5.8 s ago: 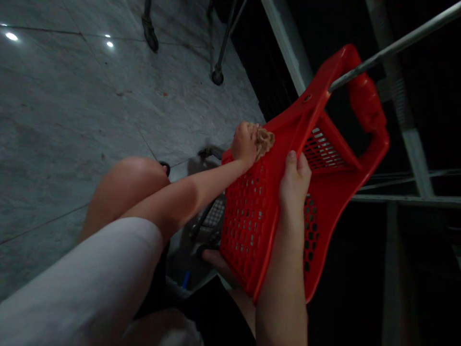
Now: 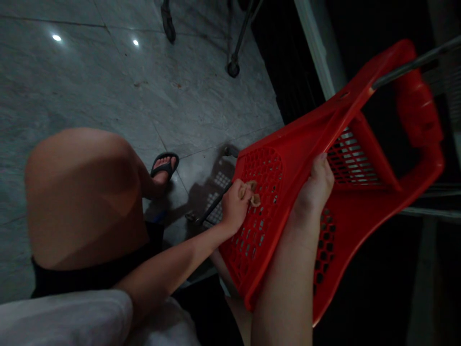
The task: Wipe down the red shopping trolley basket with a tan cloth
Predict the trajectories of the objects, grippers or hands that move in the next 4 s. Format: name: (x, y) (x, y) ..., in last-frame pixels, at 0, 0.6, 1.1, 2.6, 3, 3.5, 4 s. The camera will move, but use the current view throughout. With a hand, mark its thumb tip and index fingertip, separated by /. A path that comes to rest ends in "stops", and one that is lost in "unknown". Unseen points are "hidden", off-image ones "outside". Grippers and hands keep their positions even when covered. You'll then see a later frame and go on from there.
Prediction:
red shopping trolley: (313, 187) (316, 195) (345, 222) (351, 194) (353, 183) (354, 165) (361, 148)
tan cloth: (251, 193) (268, 171) (301, 285) (283, 226) (315, 232) (300, 208) (304, 201)
left hand: (248, 185)/(245, 193) (267, 159)/(264, 173) (322, 266)/(289, 237) (317, 231)/(290, 212) (308, 228)/(281, 213) (317, 203)/(284, 187) (320, 194)/(292, 183)
right hand: (326, 149)/(310, 144) (324, 142)/(308, 141) (328, 213)/(293, 179) (286, 233)/(283, 224) (309, 236)/(315, 226) (296, 214)/(290, 209) (299, 203)/(297, 199)

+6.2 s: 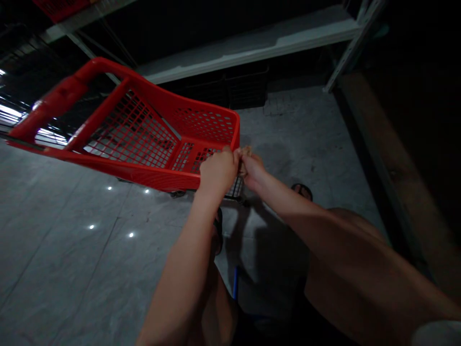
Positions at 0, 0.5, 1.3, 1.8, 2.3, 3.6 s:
red shopping trolley: (148, 135) (155, 135) (177, 113) (208, 122) (233, 121) (228, 125)
tan cloth: (244, 160) (243, 135) (208, 183) (264, 109) (251, 172) (270, 131)
left hand: (233, 150)/(224, 157) (222, 181)/(218, 171) (190, 137)/(200, 150) (195, 152)/(208, 169) (246, 151)/(251, 158) (229, 161)/(236, 163)
right hand: (238, 151)/(239, 148) (241, 139)/(237, 128) (207, 183)/(200, 180) (253, 119)/(255, 99) (244, 192)/(233, 179) (265, 134)/(268, 124)

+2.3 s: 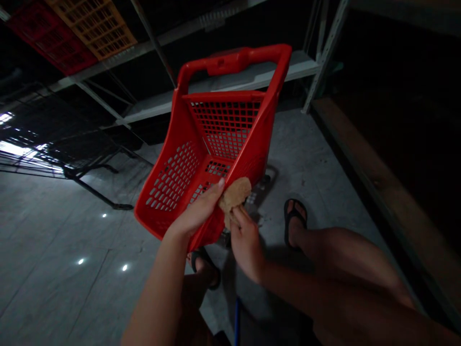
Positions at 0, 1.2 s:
tan cloth: (235, 197) (249, 158)
left hand: (225, 180)/(234, 184) (212, 190)/(221, 189)
right hand: (229, 217)/(218, 206) (244, 161)/(246, 152)

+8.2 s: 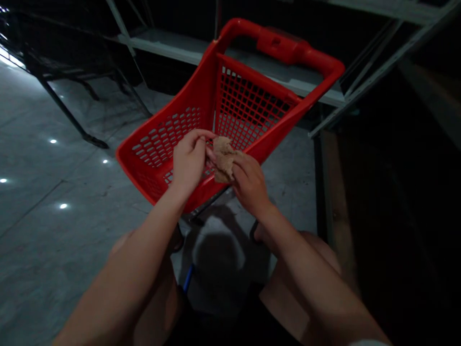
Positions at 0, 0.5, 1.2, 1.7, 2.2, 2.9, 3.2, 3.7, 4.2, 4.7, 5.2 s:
red shopping trolley: (220, 120) (214, 124) (221, 126) (223, 125) (241, 119) (245, 122) (249, 126) (246, 129) (238, 126) (216, 132) (184, 124)
tan cloth: (225, 159) (239, 147) (241, 154) (212, 188) (269, 158) (247, 168) (244, 167) (279, 169) (266, 173) (275, 166) (251, 164)
left hand: (206, 139)/(218, 136) (204, 187)/(205, 190) (186, 172)/(183, 172) (190, 165)/(186, 174) (229, 174)/(225, 170) (226, 166)/(218, 167) (239, 173)/(232, 173) (224, 176)/(223, 171) (259, 183)/(257, 182) (216, 155)/(212, 141) (213, 154)/(204, 153)
right hand: (233, 171)/(221, 167) (246, 164)/(233, 155) (245, 166)/(236, 154) (220, 188)/(213, 191) (270, 166)/(266, 157) (242, 180)/(236, 166) (245, 178)/(239, 166) (276, 173)/(271, 172) (263, 179)/(255, 175) (282, 176)/(272, 172) (252, 177)/(244, 163)

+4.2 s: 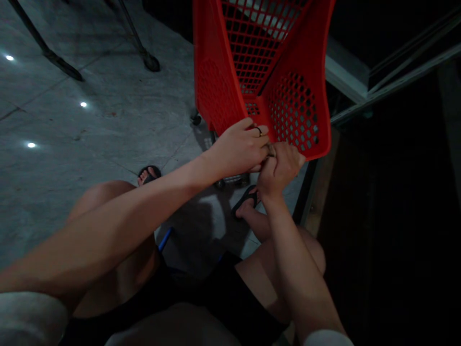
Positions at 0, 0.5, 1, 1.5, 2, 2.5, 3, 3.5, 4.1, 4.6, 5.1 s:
red shopping trolley: (259, 82) (230, 81) (188, 53) (179, 54) (193, 65) (187, 54) (202, 85) (187, 147) hidden (250, 235) (252, 174)
tan cloth: (274, 152) (284, 146) (262, 136) (236, 116) (278, 112) (231, 90) (244, 89) (335, 224) hidden hidden (375, 282)
left hand: (264, 161)/(260, 160) (223, 113)/(221, 95) (219, 111)/(207, 108) (215, 117)/(215, 111) (176, 77)/(173, 71) unknown
right hand: (268, 158)/(260, 151) (289, 158)/(279, 152) (258, 151)/(253, 134) (233, 128)/(227, 114) (276, 123)/(271, 114) (227, 102)/(215, 93) (234, 129)/(226, 96) (279, 270)/(279, 221) unknown

